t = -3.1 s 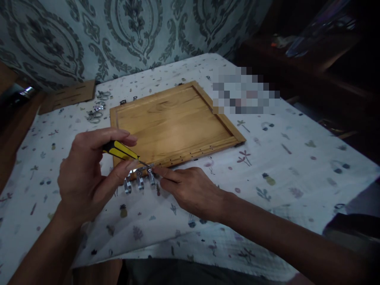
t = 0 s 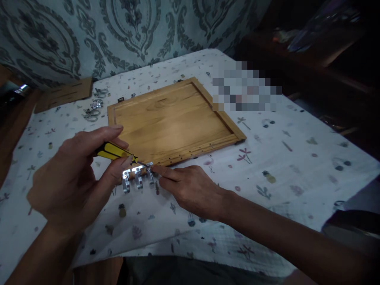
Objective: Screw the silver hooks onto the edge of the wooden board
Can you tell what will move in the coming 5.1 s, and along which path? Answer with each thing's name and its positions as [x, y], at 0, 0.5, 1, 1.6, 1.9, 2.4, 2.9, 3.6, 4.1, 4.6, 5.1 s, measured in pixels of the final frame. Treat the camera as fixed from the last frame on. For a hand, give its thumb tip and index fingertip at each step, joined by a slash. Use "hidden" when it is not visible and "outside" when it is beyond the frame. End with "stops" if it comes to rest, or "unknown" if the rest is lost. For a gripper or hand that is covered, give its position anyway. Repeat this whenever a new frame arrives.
left hand: [126, 158]/[118, 126] [125, 157]/[120, 126] [134, 161]/[125, 126] [133, 164]/[133, 130] [137, 160]/[135, 127] [135, 160]/[135, 126] [130, 162]/[130, 127] [132, 159]/[122, 123] [128, 158]/[117, 117] [122, 155]/[102, 117] [125, 155]/[110, 123]

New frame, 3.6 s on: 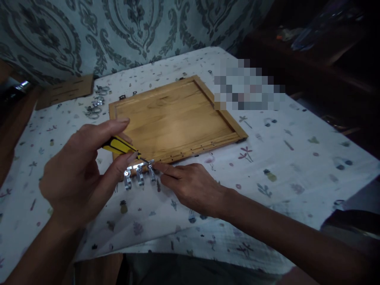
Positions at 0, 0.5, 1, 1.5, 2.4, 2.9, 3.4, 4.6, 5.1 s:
yellow and black screwdriver: [123, 148] [122, 145] [114, 146] [119, 148] [123, 147] [123, 151] hidden [122, 152] [125, 150]
left hand: [134, 155]/[126, 117] [131, 154]/[121, 112] [125, 151]/[107, 111] [127, 151]/[114, 117] [134, 153]/[119, 121] [135, 155]/[119, 120] unknown

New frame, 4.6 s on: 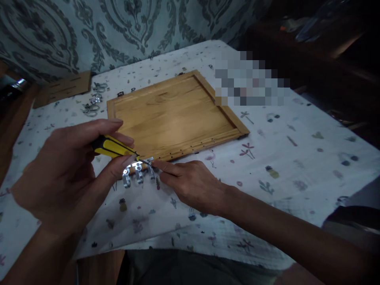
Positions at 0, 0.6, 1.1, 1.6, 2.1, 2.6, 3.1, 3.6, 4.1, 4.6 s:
yellow and black screwdriver: [119, 150] [122, 147] [120, 147] [123, 150] [126, 153] [127, 151] [126, 150] [126, 151] [121, 148] [114, 146]
left hand: [129, 159]/[117, 118] [133, 155]/[129, 118] [129, 150]/[120, 111] [129, 155]/[126, 126] [135, 156]/[126, 128] [136, 156]/[133, 122] [135, 157]/[126, 130] [130, 158]/[129, 124] [125, 155]/[125, 120] [118, 158]/[112, 118]

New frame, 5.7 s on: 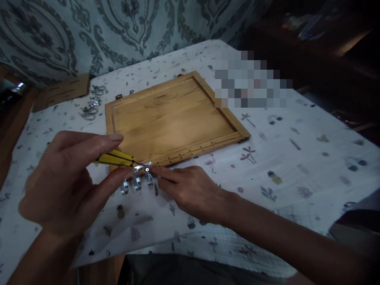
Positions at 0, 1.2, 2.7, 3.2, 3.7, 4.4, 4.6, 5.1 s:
yellow and black screwdriver: [119, 159] [118, 152] [117, 158] [114, 155] [111, 152] [121, 156] [125, 149] [123, 145]
left hand: [128, 166]/[116, 135] [124, 162]/[113, 126] [125, 164]/[108, 124] unknown

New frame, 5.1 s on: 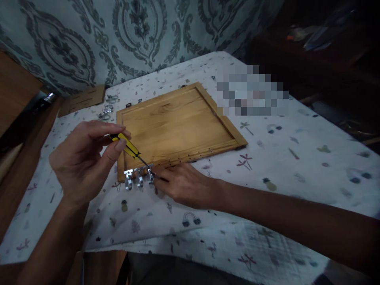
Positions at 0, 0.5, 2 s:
yellow and black screwdriver: [129, 147] [125, 146] [120, 152]
left hand: [125, 143]/[120, 126] [126, 145]/[115, 128] [119, 149]/[112, 141]

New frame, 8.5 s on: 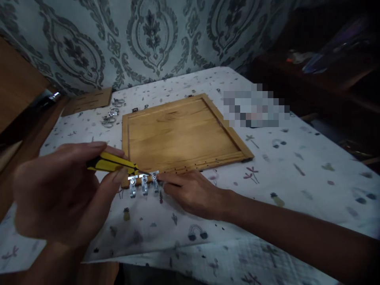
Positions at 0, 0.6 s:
yellow and black screwdriver: [118, 165] [134, 160]
left hand: [120, 174]/[86, 143] [139, 164]/[131, 136]

